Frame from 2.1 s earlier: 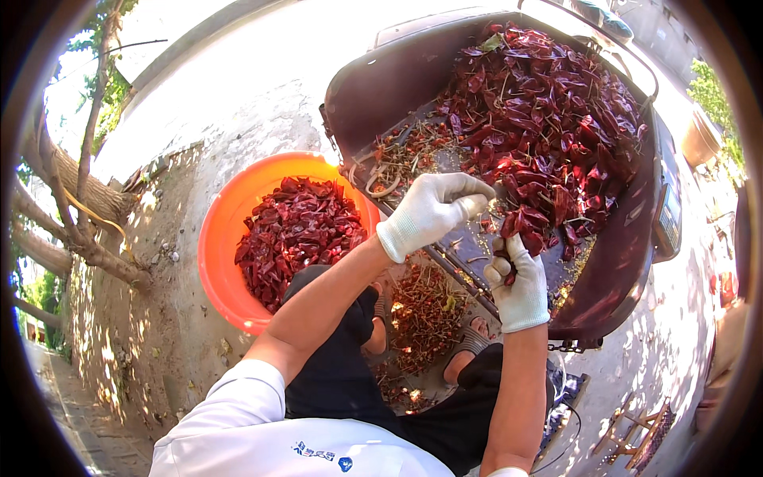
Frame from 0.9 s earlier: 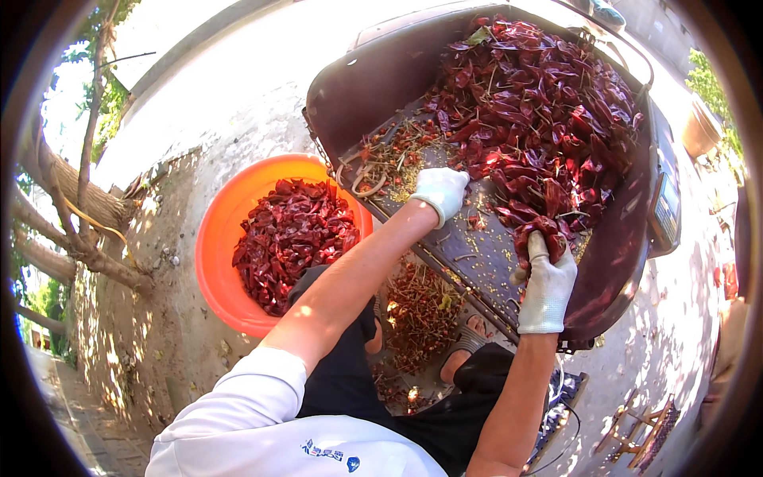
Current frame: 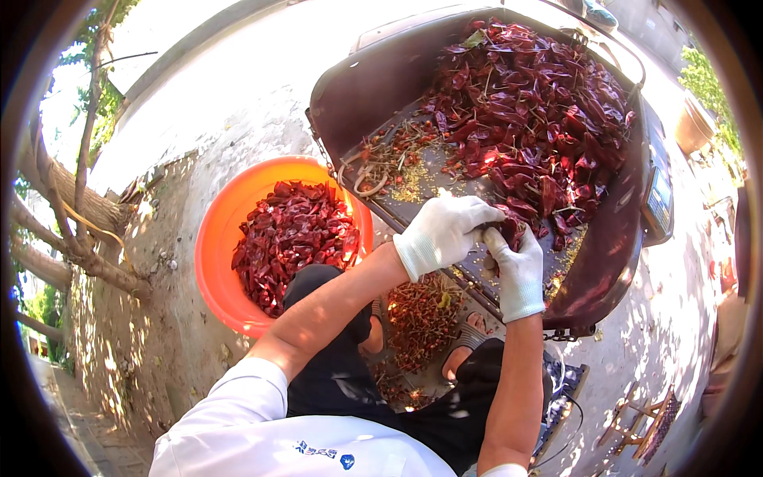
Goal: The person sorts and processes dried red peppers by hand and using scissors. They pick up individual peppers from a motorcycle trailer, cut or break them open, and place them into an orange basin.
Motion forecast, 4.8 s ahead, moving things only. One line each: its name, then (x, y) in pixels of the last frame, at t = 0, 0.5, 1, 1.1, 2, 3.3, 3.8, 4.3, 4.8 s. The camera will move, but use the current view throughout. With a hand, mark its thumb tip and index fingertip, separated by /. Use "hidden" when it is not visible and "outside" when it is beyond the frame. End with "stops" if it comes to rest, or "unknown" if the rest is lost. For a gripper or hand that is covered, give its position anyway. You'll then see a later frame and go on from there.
large metal scissors: (376, 168) (376, 168) (376, 168) (376, 168) (377, 174) (446, 160) (464, 203) (475, 230) (472, 233)
handful of dried red peppers: (510, 230) (517, 233) (514, 224) (508, 224) (465, 231) (510, 226) (511, 225) (504, 230) (499, 238)
left hand: (482, 232)/(497, 217) (485, 227)/(488, 219) (471, 190)/(474, 183) (440, 154)/(470, 155) (374, 172)/(365, 155) (457, 205)/(455, 173) (457, 220)/(466, 179) (455, 247)/(481, 213) (452, 250)/(477, 215)
right hand: (488, 229)/(497, 228) (499, 234)/(501, 225) (497, 228)/(503, 219) (492, 229)/(496, 220) (449, 238)/(457, 229) (501, 230)/(510, 221) (505, 223)/(503, 227) (500, 239)/(494, 224) (490, 243)/(492, 229)

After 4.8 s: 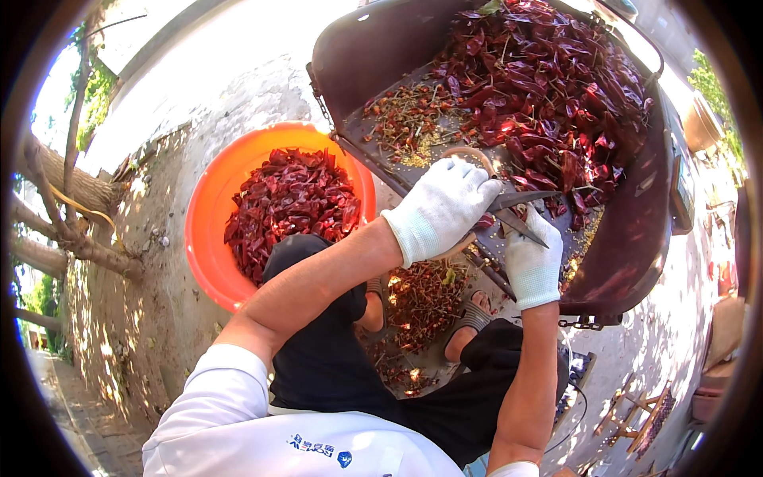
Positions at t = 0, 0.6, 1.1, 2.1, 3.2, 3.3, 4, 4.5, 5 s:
large metal scissors: (492, 205) (492, 210) (474, 184) (417, 130) stops
handful of dried red peppers: (519, 212) (527, 210) (537, 196) (550, 195) (502, 180) (495, 178) (473, 165) (325, 132) hidden
small red pepper piece: (483, 222) (483, 222) (483, 222) (496, 197) (470, 171) (462, 170) hidden hidden hidden
left hand: (467, 223)/(497, 185) (462, 227)/(480, 205) (485, 201)/(475, 178) (486, 197)/(490, 187) (466, 182)/(467, 177) (461, 182)/(462, 175) (435, 134)/(441, 153) (495, 226)/(495, 236) (507, 193)/(511, 206)
right hand: (509, 217)/(511, 203) (517, 216)/(519, 208) (538, 207)/(544, 185) (547, 185)/(539, 182) (478, 178)/(478, 172) (471, 175)/(473, 171) (447, 166)/(453, 156) (308, 190)/(342, 91) (549, 181)/(554, 165)

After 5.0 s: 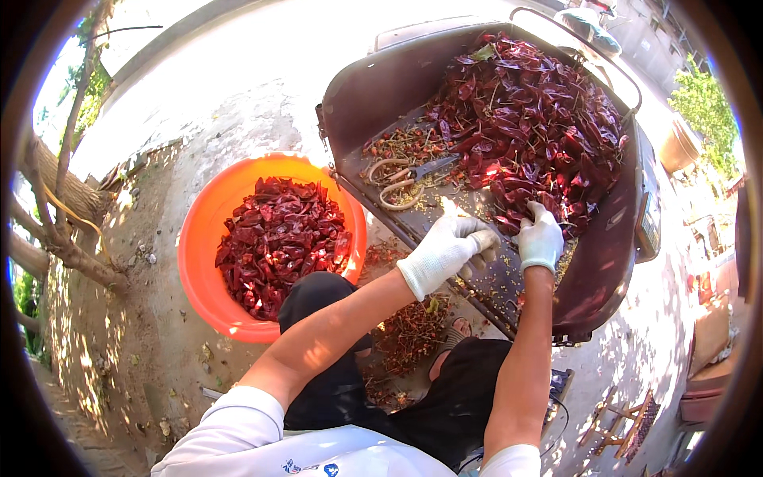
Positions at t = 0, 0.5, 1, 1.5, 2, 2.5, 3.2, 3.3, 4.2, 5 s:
dried red pepper: (510, 223) (509, 204) (488, 216) (492, 213) (474, 231) (467, 228) (437, 190) (437, 191) (444, 213) (428, 208)
dried red pepper: hidden hidden hidden hidden hidden hidden (490, 242) (493, 243) (475, 229) (458, 225)
left hand: (492, 234)/(495, 244) (477, 204)/(483, 206) (476, 224)/(486, 207) (467, 221)/(468, 210) (467, 243)/(476, 224) (446, 243)/(451, 233) (448, 209)/(458, 190) (455, 203)/(458, 197) (456, 222)/(462, 209) (452, 220)/(450, 225)
right hand: (528, 218)/(533, 203) (515, 220)/(520, 215) (489, 229)/(493, 218) (528, 211)/(499, 233) (475, 230)/(467, 238) (469, 226)/(465, 237) (508, 238)/(509, 231) (509, 246)/(508, 232) (473, 239)/(485, 231) (465, 234)/(465, 233)

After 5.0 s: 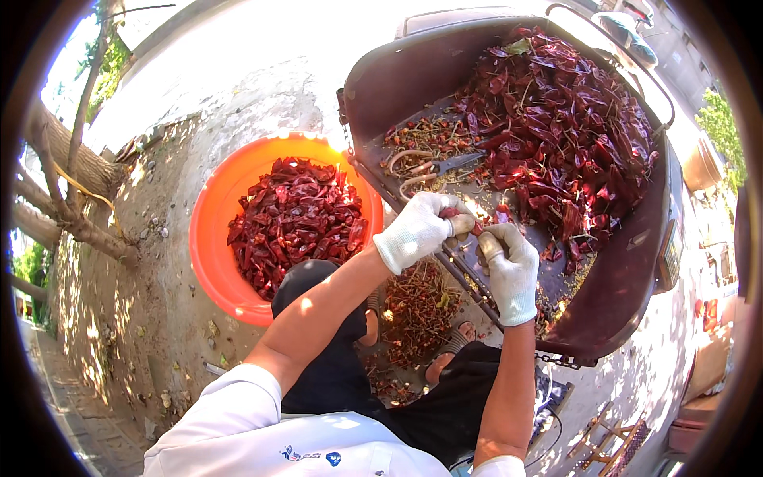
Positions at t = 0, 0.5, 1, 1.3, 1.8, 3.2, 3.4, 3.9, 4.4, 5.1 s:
dried red pepper: (449, 213) (445, 205) (453, 215) (446, 214) (449, 217) (446, 213) (435, 204) (418, 199) (434, 198) hidden
dried red pepper: (478, 228) (475, 212) (475, 215) (476, 217) (475, 221) (479, 220) (472, 220) hidden hidden hidden
dried red pepper: hidden hidden hidden hidden hidden hidden hidden hidden (505, 202) (465, 223)
left hand: (473, 222)/(470, 227) (467, 204)/(474, 212) (475, 217)/(475, 224) (470, 218)/(470, 210) (470, 219)/(464, 220) (469, 220)/(472, 220) (461, 216)/(468, 217) (440, 184)/(451, 184) (467, 197)/(467, 199) (461, 226)/(468, 214)
right hand: (484, 238)/(484, 236) (502, 223)/(497, 209) (481, 227)/(485, 215) (483, 227)/(490, 214) (478, 234)/(481, 222) (477, 232)/(480, 219) (477, 226)/(477, 216) (505, 214)/(517, 207) (503, 215)/(510, 209) (468, 228)/(478, 217)

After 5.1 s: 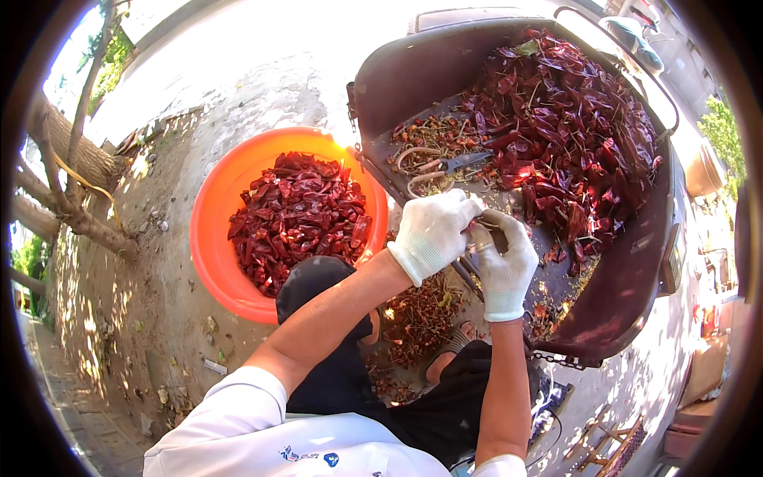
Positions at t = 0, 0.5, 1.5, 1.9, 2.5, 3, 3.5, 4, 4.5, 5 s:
dried red pepper: (475, 223) (477, 229) (483, 216) (487, 212) (486, 219) (485, 225) (494, 229) stops
left hand: (471, 226)/(478, 214) (469, 234)/(474, 220) (480, 227)/(482, 210) (488, 228)/(484, 218) (471, 222)/(471, 215) (479, 227)/(476, 231) (485, 233)/(481, 234) (482, 232)/(486, 230) (477, 226)/(478, 226) (479, 230)/(476, 229)
right hand: (477, 228)/(488, 217) (488, 227)/(495, 220) (496, 221)/(490, 209) (495, 218)/(493, 207) (494, 221)/(499, 221) (493, 223)/(482, 230) (500, 230)/(489, 239) (506, 226)/(493, 235) (497, 224)/(486, 234) (491, 234)/(495, 224)

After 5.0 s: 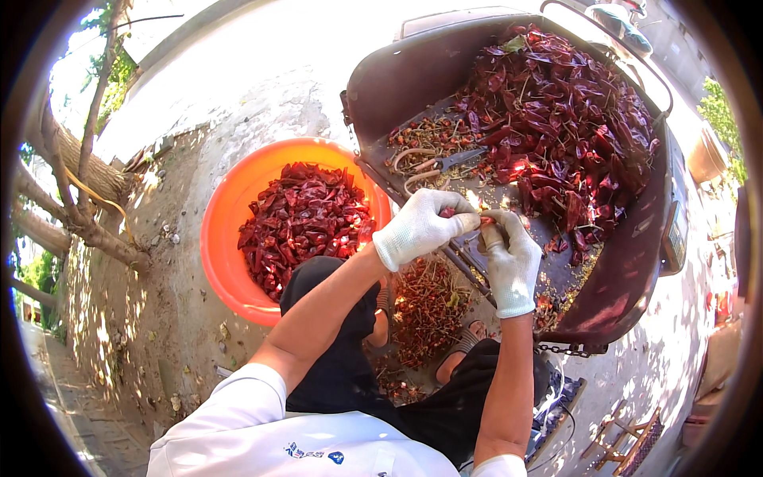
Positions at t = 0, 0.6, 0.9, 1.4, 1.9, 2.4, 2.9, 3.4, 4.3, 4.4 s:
dried red pepper: (485, 221) (496, 216) (458, 220) hidden hidden hidden hidden hidden hidden hidden
long dried red pepper: hidden hidden hidden hidden (542, 192) (500, 178) (505, 177) (496, 176) (481, 177) (484, 179)
left hand: (472, 221)/(470, 221) (478, 216)/(481, 213) (459, 200)/(457, 200) (335, 200)/(334, 185) (535, 199)/(543, 188) (494, 181)/(492, 173) (502, 183)/(501, 180) (499, 187)/(507, 193) (474, 178)/(475, 160) (474, 181)/(473, 167)
right hand: (485, 225)/(489, 216) (501, 217)/(490, 219) (469, 227)/(459, 221) (450, 232)/(440, 227) (477, 226)/(461, 223) (471, 224)/(463, 220) (513, 215)/(515, 202) (521, 226)/(526, 213) (533, 232)/(538, 203) (533, 233)/(534, 212)

